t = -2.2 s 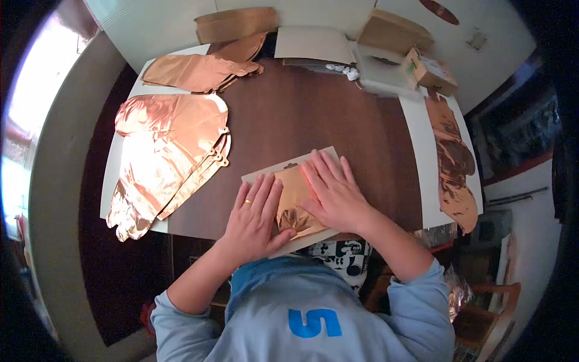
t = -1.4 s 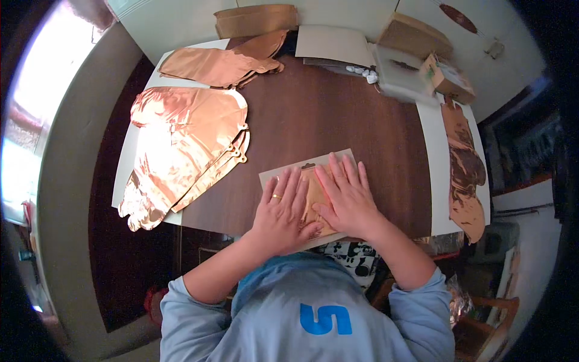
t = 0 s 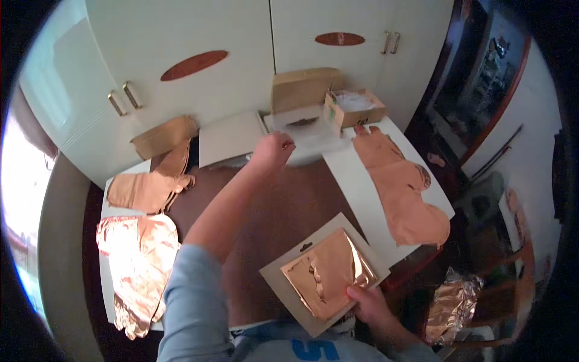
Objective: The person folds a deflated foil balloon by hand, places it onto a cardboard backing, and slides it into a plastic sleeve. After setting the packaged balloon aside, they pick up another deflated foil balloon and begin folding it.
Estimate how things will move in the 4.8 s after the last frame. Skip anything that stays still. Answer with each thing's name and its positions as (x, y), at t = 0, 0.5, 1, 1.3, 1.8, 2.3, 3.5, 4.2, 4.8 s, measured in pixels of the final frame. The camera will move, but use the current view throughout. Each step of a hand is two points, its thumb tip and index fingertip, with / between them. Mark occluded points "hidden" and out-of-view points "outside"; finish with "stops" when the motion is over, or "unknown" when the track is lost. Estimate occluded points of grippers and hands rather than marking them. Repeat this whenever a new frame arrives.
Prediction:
folded copper foil balloon: (327, 273) (343, 264) (360, 259) (331, 289) (299, 327) (306, 323) (278, 325) (272, 335) (277, 351)
cardboard backing card: (324, 273) (340, 263) (356, 258) (324, 292) (292, 330) (302, 326) (275, 325) (266, 334) (272, 348)
clear plastic sleeve with warning text: (306, 134) (310, 135) (314, 134) (294, 208) (258, 273) (256, 290) (231, 289) (223, 300) (248, 305)
left hand: (293, 149)/(290, 144) (303, 138)/(300, 135) (310, 117)/(305, 117) (285, 214)/(282, 211) (259, 301)/(254, 288) (264, 312)/(256, 309) (229, 316)/(224, 295) (230, 335)/(229, 322) (245, 340)/(249, 326)
right hand: (347, 290)/(348, 278) (363, 281)/(364, 259) (379, 276)/(382, 253) (360, 292)/(347, 274) (323, 331)/(312, 312) (329, 329)/(325, 326) (297, 337)/(293, 334) (293, 347)/(289, 341) (336, 299)/(310, 301)

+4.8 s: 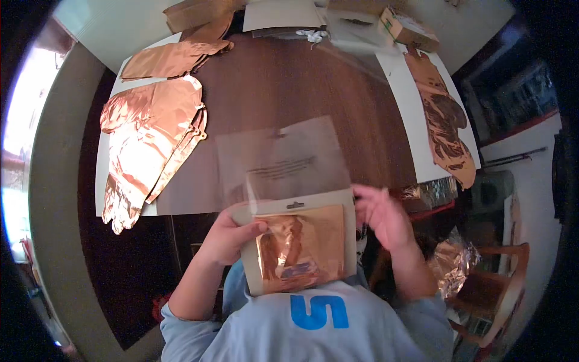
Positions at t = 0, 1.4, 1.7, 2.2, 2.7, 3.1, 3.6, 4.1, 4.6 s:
folded copper foil balloon: (300, 248) (294, 217) (292, 213) (299, 223) (291, 219) (288, 173) (303, 185) (304, 182) (300, 178)
cardboard backing card: (297, 243) (292, 215) (290, 212) (297, 222) (289, 218) (288, 178) (299, 191) (304, 188) (301, 185)
clear plastic sleeve with warning text: (284, 170) (288, 158) (283, 156) (292, 162) (279, 163) (272, 130) (283, 139) (295, 148) (296, 139)
left hand: (265, 226)/(270, 208) (260, 226)/(252, 198) (252, 219)/(253, 198) (241, 207)/(249, 186) (244, 201)/(239, 179) (242, 166)/(212, 131) (299, 181)/(301, 164) (313, 195)/(318, 179) (247, 133)/(232, 122)
right hand: (384, 188)/(348, 189) (329, 224)/(322, 218) (329, 221)/(325, 215) (353, 190)/(339, 198) (349, 197)/(333, 204) (349, 210)/(328, 203) (318, 223)/(320, 209) (327, 214)/(314, 214) (329, 213)/(314, 214)

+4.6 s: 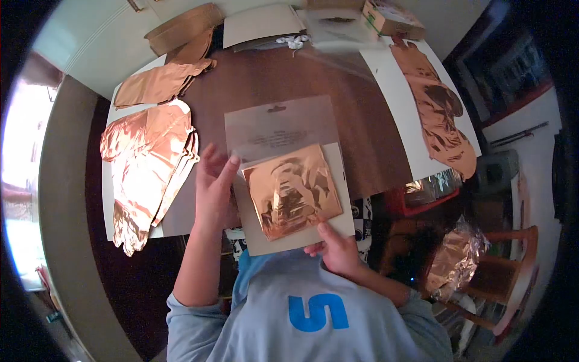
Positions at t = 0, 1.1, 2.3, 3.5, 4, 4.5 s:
folded copper foil balloon: (291, 192) (291, 255) (283, 222) (290, 189) (295, 187) (288, 185)
cardboard backing card: (292, 198) (289, 254) (280, 219) (287, 188) (290, 188) (286, 184)
clear plastic sleeve with warning text: (283, 154) (287, 218) (279, 213) (286, 186) stops
left hand: (234, 156)/(221, 144) (245, 242)/(254, 233) (263, 265)/(222, 221) (253, 220)/(222, 187) (298, 175)/(283, 141) (281, 238)/(263, 190)
right hand: (323, 222)/(309, 224) (340, 228)/(333, 236) (328, 244)/(339, 206) (335, 223)/(347, 201) (311, 228)/(300, 229) (312, 225)/(302, 228)

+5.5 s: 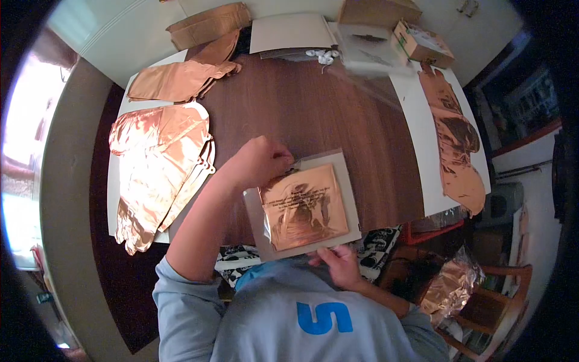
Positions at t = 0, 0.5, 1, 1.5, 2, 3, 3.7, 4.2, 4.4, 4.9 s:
folded copper foil balloon: (304, 207) (302, 209) (300, 210) (309, 210) (307, 213) (296, 203) (292, 194) stops
cardboard backing card: (302, 206) (300, 208) (299, 209) (307, 208) (306, 211) (295, 200) (291, 191) stops
clear plastic sleeve with warning text: (302, 204) (299, 205) (299, 208) (307, 207) (306, 211) (295, 200) (291, 191) stops
left hand: (290, 162)/(284, 166) (290, 161)/(287, 162) (284, 167)/(279, 166) (290, 167)/(292, 163) (291, 164)/(293, 149) (291, 249)/(295, 214) (288, 242)/(291, 220) (290, 243)/(299, 225) stops
right hand: (320, 249)/(311, 247) (318, 252)/(310, 251) (318, 251)/(312, 248) (329, 246)/(323, 245) (326, 251)/(318, 247) (311, 240)/(302, 242) (334, 242)/(327, 225) (379, 119)/(380, 119) (338, 77)/(340, 77) (309, 58)/(308, 58)

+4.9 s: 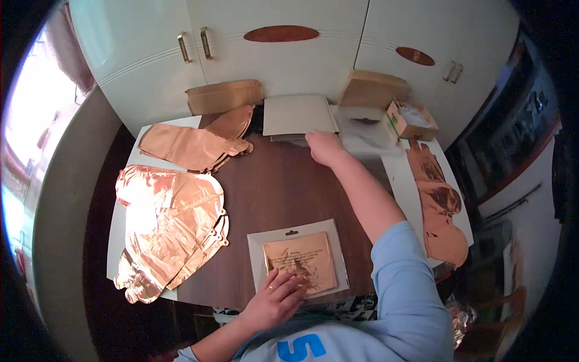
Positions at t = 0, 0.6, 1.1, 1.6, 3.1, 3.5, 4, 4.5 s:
thin plastic straw: hidden (299, 158) (329, 301) (339, 282) hidden hidden hidden hidden
left hand: (298, 304)/(304, 289) (299, 304)/(304, 290) (295, 302)/(301, 292) (300, 299)/(303, 293) (321, 314)/(332, 292) stops
right hand: (314, 144)/(313, 144) (304, 159)/(302, 157) (344, 310)/(343, 305) (338, 292)/(341, 280) (345, 317)/(349, 312) (347, 308)/(350, 304) (348, 301)/(352, 298) (351, 300)/(356, 296)

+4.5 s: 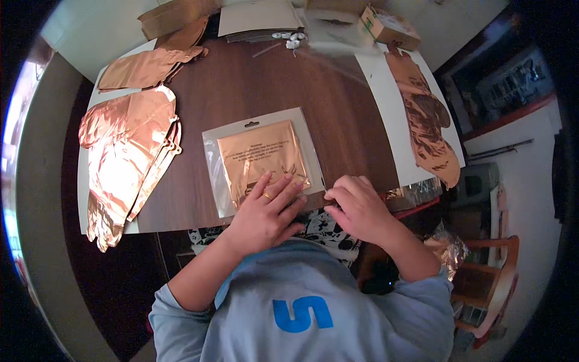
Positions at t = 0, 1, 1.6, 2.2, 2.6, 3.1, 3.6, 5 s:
left hand: (299, 226)/(302, 200) (297, 224)/(302, 199) (298, 226)/(303, 197) (295, 224)/(298, 200) (193, 253)/(189, 259) (200, 274)/(209, 279) (155, 287)/(173, 277) (220, 214)/(211, 195)
right hand: (329, 208)/(334, 203) (328, 207)/(331, 204) (325, 208)/(328, 200) (311, 228)/(317, 220) (320, 207)/(321, 200) (319, 208)/(315, 200) (326, 224)/(317, 195) (321, 190)/(329, 162)

